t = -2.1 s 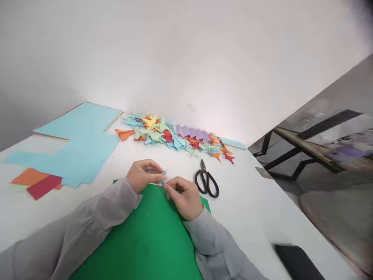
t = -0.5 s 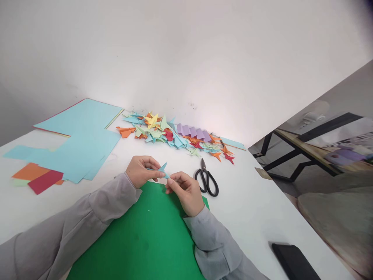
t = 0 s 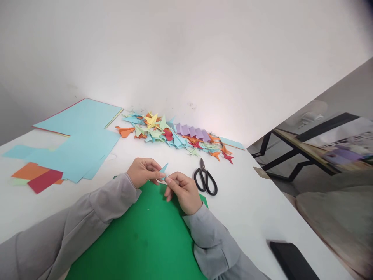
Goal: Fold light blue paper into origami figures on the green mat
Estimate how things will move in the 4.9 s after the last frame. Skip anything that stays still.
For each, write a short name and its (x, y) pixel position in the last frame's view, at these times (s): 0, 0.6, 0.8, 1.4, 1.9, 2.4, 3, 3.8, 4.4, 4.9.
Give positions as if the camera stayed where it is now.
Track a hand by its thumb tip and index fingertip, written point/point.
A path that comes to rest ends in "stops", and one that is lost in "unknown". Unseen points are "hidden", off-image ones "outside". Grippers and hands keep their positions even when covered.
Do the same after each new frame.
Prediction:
light blue origami figure: (163, 174) (162, 175) (161, 176) (157, 178) (165, 170) (165, 168) (163, 166) (170, 171) stops
left hand: (170, 178)/(160, 171) (168, 172)/(165, 173) (167, 172)/(163, 175) (168, 168)/(162, 172) (171, 176)/(163, 174) (170, 174)/(160, 172) (165, 167)/(156, 168) (169, 176)/(163, 173) (169, 176)/(163, 174) (169, 168)/(168, 172)
right hand: (166, 177)/(166, 184) (164, 178)/(166, 185) (164, 179)/(166, 186) (162, 181)/(164, 187) (168, 175)/(169, 179) (169, 175)/(167, 176) (172, 178)/(169, 171) (170, 175)/(170, 177) (171, 176)/(173, 179) (175, 171)/(174, 173)

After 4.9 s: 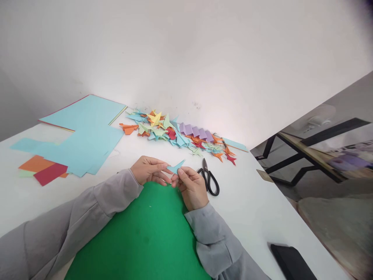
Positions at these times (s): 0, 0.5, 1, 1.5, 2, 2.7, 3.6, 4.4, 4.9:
left hand: (173, 166)/(171, 170) (172, 177)/(171, 160) (170, 178)/(169, 174) (172, 177)/(169, 171) (174, 177)/(171, 171) (176, 177)/(171, 173) (176, 176)/(172, 171) (172, 175)/(170, 172) (175, 178)/(176, 173)
right hand: (178, 170)/(177, 172) (173, 174)/(177, 173) (170, 177)/(175, 171) (171, 175)/(173, 175) (170, 176)/(172, 174) (171, 176)/(172, 172) stops

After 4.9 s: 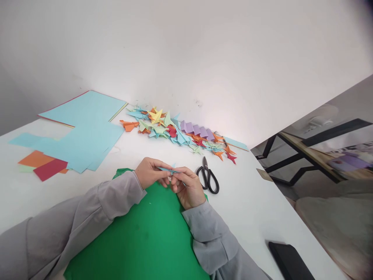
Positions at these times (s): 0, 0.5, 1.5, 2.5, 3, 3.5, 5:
left hand: (175, 176)/(176, 171) (172, 174)/(173, 171) (169, 171)/(174, 168) (167, 169)/(172, 167) stops

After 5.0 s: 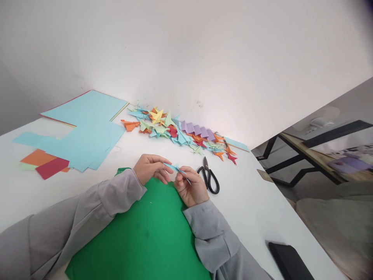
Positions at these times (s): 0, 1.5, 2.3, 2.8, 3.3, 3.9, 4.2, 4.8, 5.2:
left hand: (167, 168)/(171, 165) (178, 173)/(170, 171) (176, 175)/(169, 170) (176, 178)/(170, 170) (177, 173)/(170, 167) (175, 166)/(169, 166) (173, 168)/(169, 164) (172, 168)/(170, 162) (174, 163)/(169, 166)
right hand: (180, 172)/(181, 170) (173, 176)/(173, 178) (175, 174)/(180, 173) (174, 171)/(179, 171) (174, 170)/(179, 169) (173, 168)/(172, 177) stops

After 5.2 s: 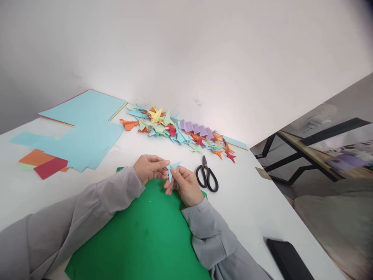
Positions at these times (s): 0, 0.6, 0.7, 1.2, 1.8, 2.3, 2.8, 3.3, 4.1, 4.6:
left hand: (173, 162)/(168, 164) (175, 164)/(167, 169) (175, 165)/(167, 169) (171, 157)/(166, 169) (173, 163)/(166, 167) (172, 162)/(164, 167) (161, 151)/(165, 164) (169, 156)/(164, 165) (175, 164)/(166, 173) (173, 156)/(167, 173)

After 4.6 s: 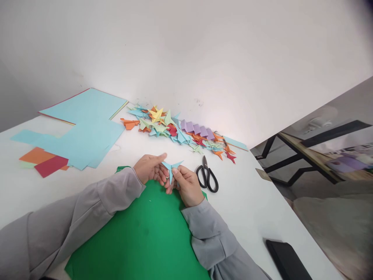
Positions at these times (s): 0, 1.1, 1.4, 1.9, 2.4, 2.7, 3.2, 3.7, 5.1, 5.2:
left hand: (174, 156)/(168, 173) (175, 164)/(167, 172) (177, 175)/(166, 177) (176, 173)/(166, 173) (176, 174)/(166, 175) (176, 168)/(166, 173) (176, 168)/(165, 173) (169, 155)/(163, 167) (175, 169)/(165, 173) (174, 171)/(166, 173)

